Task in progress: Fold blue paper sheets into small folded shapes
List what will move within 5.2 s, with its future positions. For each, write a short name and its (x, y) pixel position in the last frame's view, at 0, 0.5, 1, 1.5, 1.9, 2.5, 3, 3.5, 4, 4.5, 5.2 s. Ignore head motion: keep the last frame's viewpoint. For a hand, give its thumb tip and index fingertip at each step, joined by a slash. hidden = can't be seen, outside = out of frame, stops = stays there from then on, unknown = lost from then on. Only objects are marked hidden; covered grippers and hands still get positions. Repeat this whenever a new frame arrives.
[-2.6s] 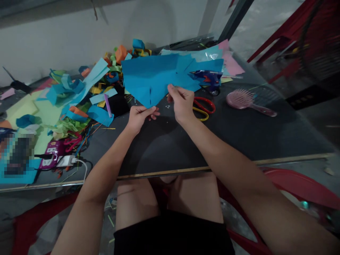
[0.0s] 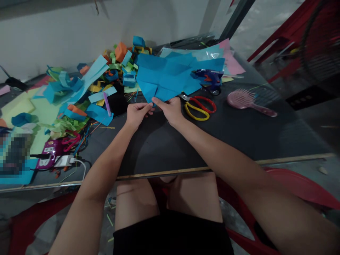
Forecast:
creased blue paper sheet: (159, 78) (161, 78) (160, 79) (157, 82) (157, 80) (157, 84) (157, 84) (158, 80) (159, 79) (158, 84) (156, 85)
left hand: (154, 102)/(153, 107) (154, 102)/(153, 106) (155, 104)/(153, 108) (150, 96)/(148, 106) (151, 96)/(147, 107) (151, 97)/(149, 108) stops
right hand: (151, 98)/(161, 107) (152, 97)/(161, 105) (150, 98)/(161, 107) (150, 102)/(153, 100) (150, 100)/(155, 106) (154, 96)/(162, 107) (154, 96)/(160, 104) stops

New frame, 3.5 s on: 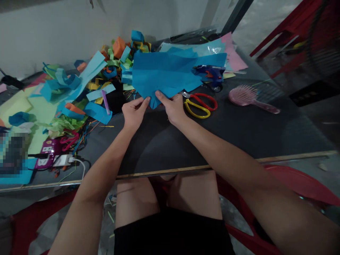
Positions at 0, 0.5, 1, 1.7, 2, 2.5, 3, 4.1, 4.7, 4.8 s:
creased blue paper sheet: (158, 76) (158, 76) (157, 81) (155, 82) (156, 81) (154, 78) (149, 85) (134, 82) stops
left hand: (151, 97)/(149, 109) (154, 97)/(150, 109) (154, 97)/(150, 108) (152, 96)/(149, 107) (154, 97)/(149, 108) (153, 98)/(148, 108) (150, 96)/(145, 99) (139, 90)/(127, 86) (141, 92)/(131, 88) (140, 91)/(130, 88)
right hand: (156, 92)/(159, 101) (157, 91)/(160, 101) (155, 91)/(161, 102) (155, 92)/(160, 102) (155, 92)/(160, 102) (154, 92)/(158, 99) (148, 99)/(155, 105) (146, 102)/(150, 108) (143, 105)/(149, 112) (143, 107)/(149, 113)

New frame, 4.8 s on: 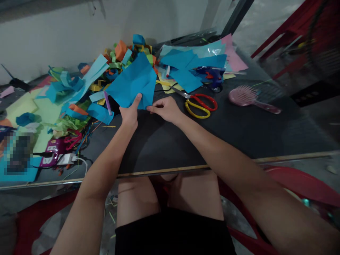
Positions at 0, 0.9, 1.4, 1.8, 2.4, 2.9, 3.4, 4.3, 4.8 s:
left hand: (141, 92)/(131, 89) (139, 92)/(130, 89) (144, 93)/(133, 88) (145, 94)/(133, 86) (154, 99)/(141, 87) (153, 99)/(140, 88) (151, 98)/(143, 96) (151, 98)/(138, 85) (153, 100)/(142, 85)
right hand: (144, 108)/(150, 114) (146, 106)/(150, 111) (144, 111)/(152, 115) (144, 110)/(152, 115) (144, 110)/(155, 115) (144, 107)/(154, 112) (146, 103)/(149, 117) (151, 98)/(153, 100) (154, 95)/(160, 102)

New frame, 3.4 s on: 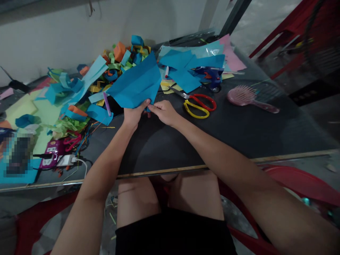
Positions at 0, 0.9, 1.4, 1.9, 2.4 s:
left hand: (150, 99)/(143, 97) (150, 98)/(137, 85) (152, 101)/(141, 85) (153, 101)/(142, 86) (154, 102)/(144, 89)
right hand: (145, 104)/(148, 118) (150, 99)/(152, 101) (153, 96)/(159, 103) (156, 93)/(161, 101) (158, 91)/(163, 100)

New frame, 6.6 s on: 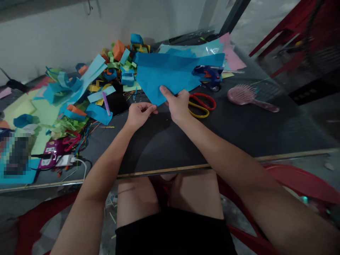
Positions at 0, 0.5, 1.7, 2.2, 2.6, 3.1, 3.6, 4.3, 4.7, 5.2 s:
creased blue paper sheet: (162, 75) (154, 71) (151, 69) (154, 70) (151, 71) (150, 73) (149, 75) (145, 86) (145, 86) (143, 98)
left hand: (159, 104)/(156, 111) (152, 99)/(152, 106) (154, 100)/(153, 106) (154, 101)/(153, 105) (152, 99)/(149, 102) (145, 95)/(142, 100) (125, 87)/(126, 94) (146, 99)/(142, 101) (147, 98)/(143, 99) (139, 109)/(133, 97)
right hand: (161, 86)/(162, 99) (147, 97)/(152, 107) (149, 95)/(154, 102) (149, 97)/(160, 106) (149, 98)/(160, 106) (146, 100)/(154, 106) (148, 102)/(155, 108) (150, 97)/(155, 100) (150, 96)/(158, 105) (163, 100)/(154, 80)

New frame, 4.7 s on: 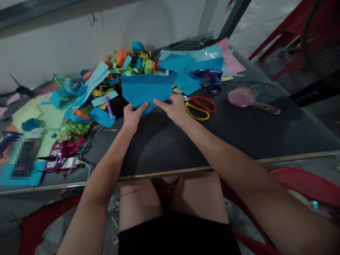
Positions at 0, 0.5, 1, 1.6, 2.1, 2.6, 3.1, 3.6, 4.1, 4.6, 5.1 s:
creased blue paper sheet: (147, 91) (145, 101) (151, 116) (151, 117) (150, 117) (149, 117) (150, 116) (151, 117) (154, 119) (153, 117) (155, 114)
left hand: (149, 102)/(145, 103) (142, 112)/(136, 100) (143, 120)/(144, 108) (143, 118)/(146, 120) (146, 129)/(150, 117) (145, 129)/(149, 117) (149, 132)/(150, 115) (150, 133)/(151, 115) (147, 132)/(150, 118) (143, 131)/(145, 130) (150, 131)/(154, 131)
right hand: (152, 100)/(160, 108) (165, 103)/(155, 84) (164, 119)/(155, 123) (160, 129)/(158, 130) (151, 118)/(152, 120) (151, 118)/(154, 119) (151, 119)/(152, 116) (150, 120)/(153, 119) (164, 127)/(161, 130) (167, 122)/(163, 127) (169, 114)/(164, 121)

